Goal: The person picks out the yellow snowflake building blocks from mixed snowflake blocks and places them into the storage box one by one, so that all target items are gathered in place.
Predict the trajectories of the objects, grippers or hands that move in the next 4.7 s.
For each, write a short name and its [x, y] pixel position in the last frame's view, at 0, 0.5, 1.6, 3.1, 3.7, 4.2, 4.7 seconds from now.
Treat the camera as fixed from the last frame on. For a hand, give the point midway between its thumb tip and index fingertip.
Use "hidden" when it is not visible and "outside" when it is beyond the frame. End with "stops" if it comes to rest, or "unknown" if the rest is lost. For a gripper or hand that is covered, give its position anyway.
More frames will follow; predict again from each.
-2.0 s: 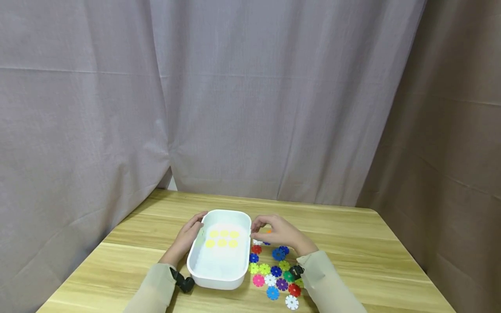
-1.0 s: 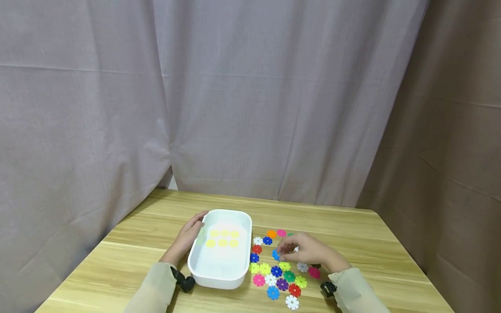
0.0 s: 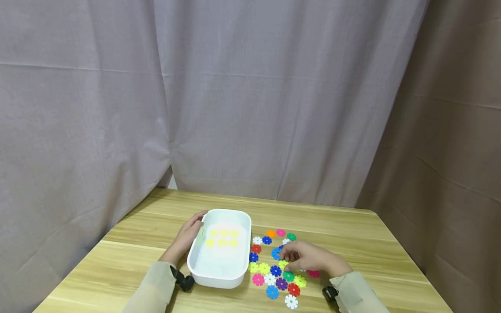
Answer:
yellow snowflake block: [283, 264] [284, 265] [284, 264] [284, 261] [283, 256] [276, 252] [273, 250]
right hand: [291, 264] [293, 264] [293, 263] [292, 258] [290, 253] [284, 249] [280, 247]

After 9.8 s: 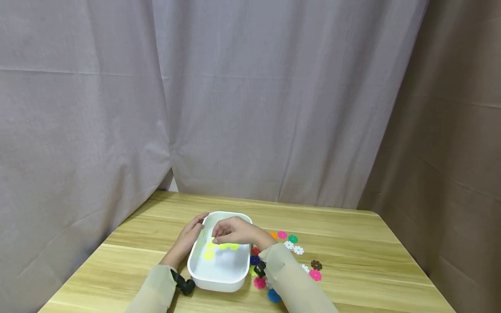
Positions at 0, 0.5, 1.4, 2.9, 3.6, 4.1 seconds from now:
right hand: [223, 239] [228, 236] [241, 236] [275, 268] stops

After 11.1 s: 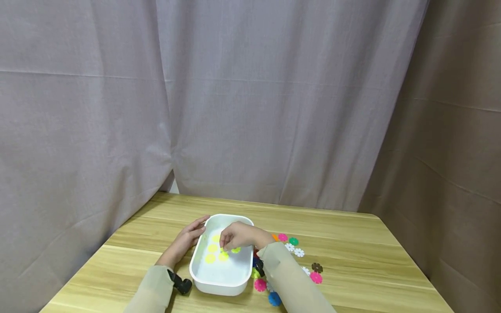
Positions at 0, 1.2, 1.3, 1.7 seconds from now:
right hand: [232, 247] [234, 234] [238, 232] [256, 233]

